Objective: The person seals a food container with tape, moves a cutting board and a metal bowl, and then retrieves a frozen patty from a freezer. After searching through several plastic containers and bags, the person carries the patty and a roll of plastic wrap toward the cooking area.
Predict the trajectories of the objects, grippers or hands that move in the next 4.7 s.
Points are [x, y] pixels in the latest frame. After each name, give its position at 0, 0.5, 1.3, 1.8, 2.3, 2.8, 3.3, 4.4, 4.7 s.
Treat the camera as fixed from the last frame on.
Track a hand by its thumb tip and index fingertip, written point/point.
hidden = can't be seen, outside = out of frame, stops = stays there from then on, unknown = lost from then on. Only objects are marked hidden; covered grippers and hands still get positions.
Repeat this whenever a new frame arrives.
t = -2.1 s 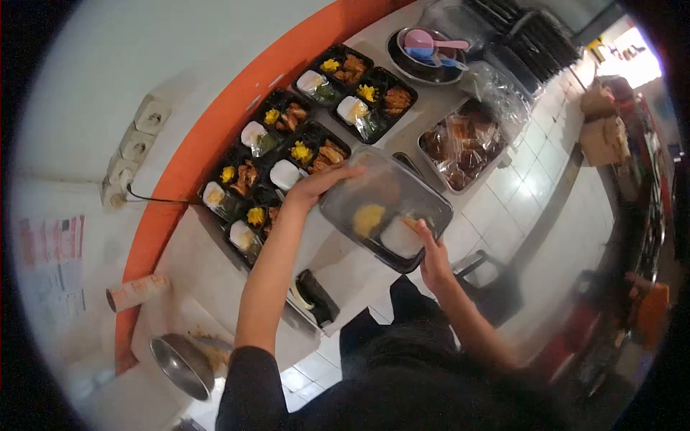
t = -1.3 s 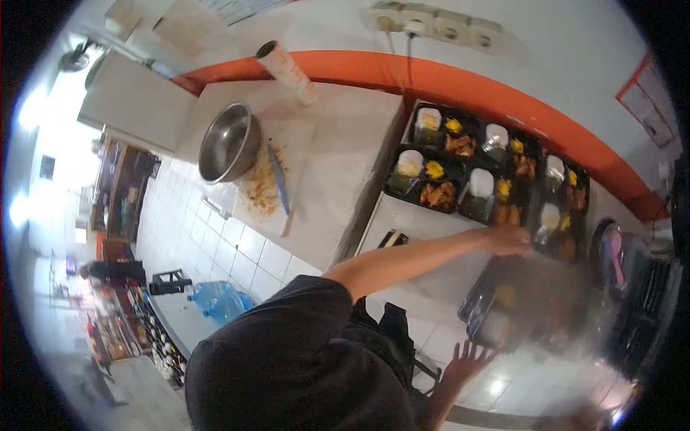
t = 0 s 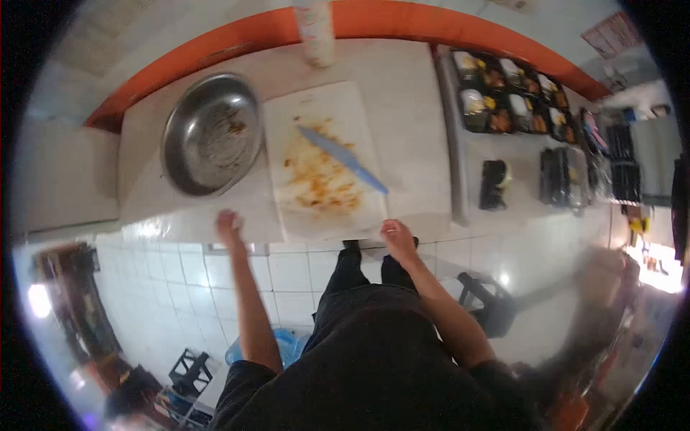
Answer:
stained white cutting board: [325, 162] [324, 168] [330, 172] [333, 172] [342, 176] [351, 179] [330, 185] [364, 238] [333, 235]
blue kitchen knife: [343, 157] [343, 157] [352, 163] [355, 163] [366, 175] [378, 184] [346, 201] [364, 256] [345, 251]
left hand: [233, 218]/[227, 208] [272, 217]/[261, 206] [286, 224]/[272, 217] [284, 218]/[280, 209] [279, 207]/[287, 198] [282, 197]/[289, 190] [279, 197]/[287, 188] [328, 206]/[337, 194] [246, 184]/[255, 176]
right hand: [381, 229]/[383, 221] [397, 227]/[400, 223] [394, 222]/[392, 220] [412, 202]/[398, 206] [404, 228]/[391, 229] [390, 229]/[378, 229] [373, 255]/[357, 247] [332, 267]/[332, 265] [300, 260]/[300, 263]

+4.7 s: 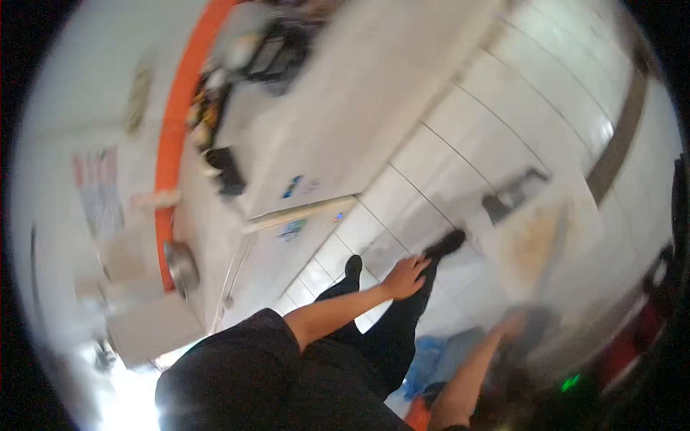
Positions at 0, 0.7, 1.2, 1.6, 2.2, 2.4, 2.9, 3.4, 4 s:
large metal bowl: [181, 267] [181, 267] [184, 286] [180, 281] [278, 272] [398, 261] [513, 281] [528, 290] [528, 290]
roll of plastic wrap: [155, 199] [155, 199] [138, 208] [106, 217] outside outside [381, 415] [388, 397] [242, 372]
left hand: [424, 277]/[428, 258] [172, 308]/[182, 306] [183, 319]/[186, 318] [166, 317]/[165, 312] [206, 284]/[205, 265] [300, 260]/[293, 241] [470, 278]/[468, 259] [338, 332]/[338, 329] [206, 348]/[198, 341]
right hand: [521, 307]/[520, 309] [164, 262]/[165, 251] [121, 227]/[122, 216] [78, 266]/[77, 256] outside outside outside [361, 417]/[373, 426] [236, 386]/[243, 390]

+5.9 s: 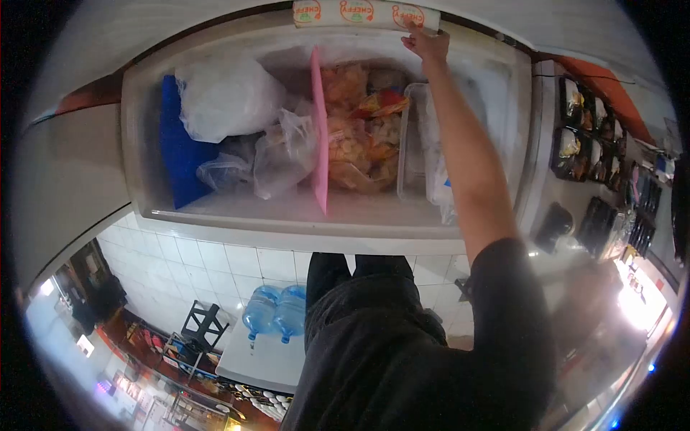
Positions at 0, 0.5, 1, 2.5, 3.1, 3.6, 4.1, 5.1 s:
roll of plastic wrap: hidden [368, 15] outside stops
white chest freezer lid: hidden [544, 17] [125, 10] outside stops
blue-labeled tub with plastic liner: [442, 178] [442, 178] [442, 178] [386, 131] [362, 84] stops

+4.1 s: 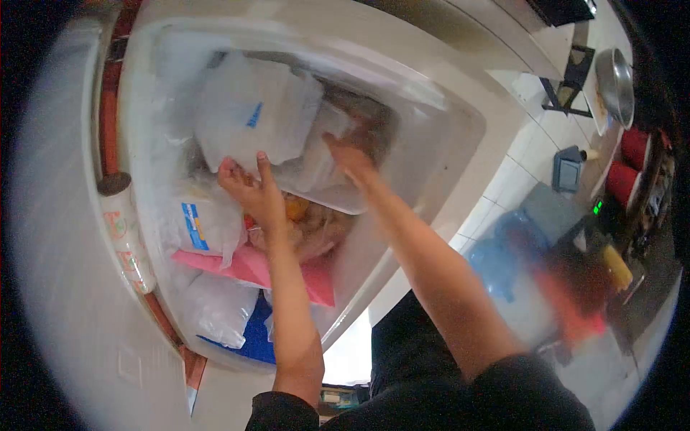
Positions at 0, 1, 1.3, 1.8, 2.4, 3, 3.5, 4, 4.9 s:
empty clear tub with blue label: [257, 110] [266, 74] [279, 75] [307, 77] [291, 243] [300, 241] [294, 245] [272, 235] [272, 235]
lidded plastic tub with blue label: hidden hidden hidden [200, 160] [200, 160] [240, 167] [276, 205] [299, 259] [313, 255]
left hand: [260, 152]/[225, 155] [263, 149]/[235, 147] [247, 174]/[241, 160] [275, 193]/[261, 180] [301, 283]/[285, 278] [304, 274]/[278, 272] [297, 276]/[272, 268] [298, 267]/[262, 261] [237, 150]/[207, 134]
right hand: [322, 131]/[355, 112] [332, 80]/[320, 57] [331, 86]/[326, 62] [384, 127]/[366, 100] [320, 258]/[309, 240] [246, 150]/[262, 111] [290, 190]/[287, 128] [294, 132]/[296, 97] [347, 138]/[352, 122]

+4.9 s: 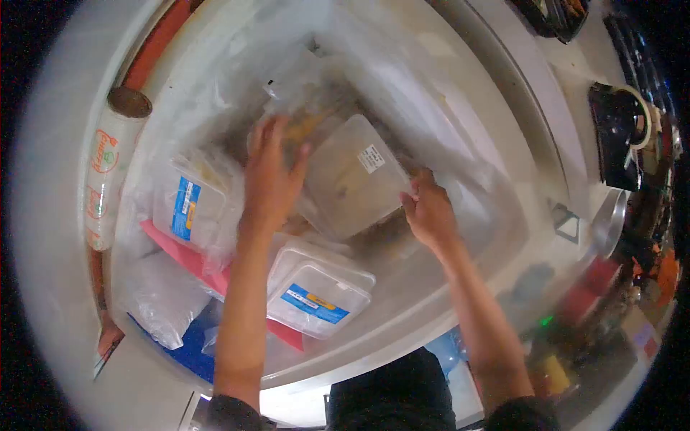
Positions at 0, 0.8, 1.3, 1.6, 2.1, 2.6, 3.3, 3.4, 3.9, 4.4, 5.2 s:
small clear bag with yellow food: [302, 108] [282, 243] [285, 264] [232, 189] [245, 183] [244, 145] hidden hidden hidden hidden hidden
translucent bag of patties: hidden [308, 109] [270, 134] [312, 130] [335, 238] [340, 295] hidden hidden hidden hidden hidden
left hand: [304, 146]/[284, 109] [243, 291]/[231, 270] [232, 306]/[223, 287] [200, 242]/[185, 227] [212, 197]/[206, 170] [212, 179]/[200, 157] [246, 338]/[258, 311] [203, 399]/[201, 380] unknown
right hand: [405, 192]/[417, 180] [326, 108]/[334, 80] [341, 113]/[336, 100] [408, 112]/[404, 93] [426, 247]/[402, 229] [416, 266]/[408, 236] outside unknown

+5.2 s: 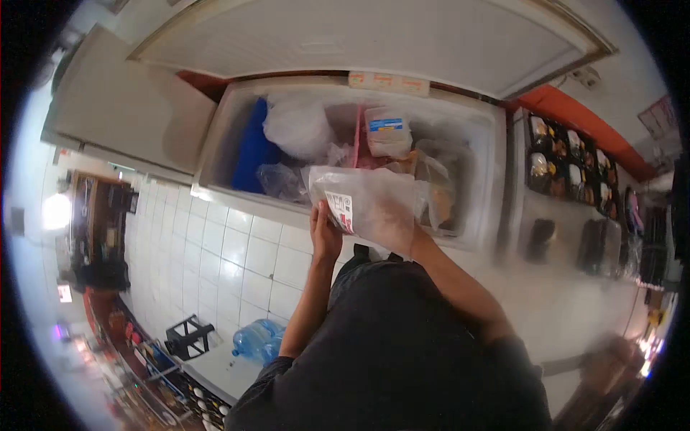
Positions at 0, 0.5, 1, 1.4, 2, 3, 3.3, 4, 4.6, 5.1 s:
roll of plastic wrap: [388, 83] [388, 83] [388, 83] [388, 83] [388, 83] [388, 86] [393, 93] [517, 305] [491, 303] [430, 224]
white chest freezer lid: [377, 32] [377, 32] [377, 32] [377, 32] [377, 32] [357, 5] [347, 6] [410, 105] [376, 176] [437, 219]
lidded plastic tub with blue label: [317, 217] [317, 217] [386, 193] [411, 197] [436, 179] [415, 143] [415, 143] hidden hidden hidden
translucent bag of patties: [367, 205] [439, 177] [429, 113] [429, 113] [429, 113] hidden hidden hidden hidden hidden
round frozen patty: hidden [454, 198] [438, 176] [438, 229] [444, 251] [412, 87] [418, 100] [448, 186] [472, 334] [415, 264]
left hand: [319, 201]/[330, 191] [413, 177]/[421, 180] [379, 189]/[368, 177] [398, 194]/[394, 192] [427, 172]/[417, 156] outside outside [241, 113]/[231, 73] [321, 261]/[322, 242] [409, 259]/[446, 252]
right hand: [359, 221]/[359, 204] [460, 195]/[463, 198] [446, 172]/[455, 172] [442, 228]/[448, 231] [448, 250]/[450, 258] [414, 85]/[415, 87] [417, 103]/[424, 101] [507, 343]/[519, 342] [462, 342]/[480, 332] [411, 273]/[417, 272]

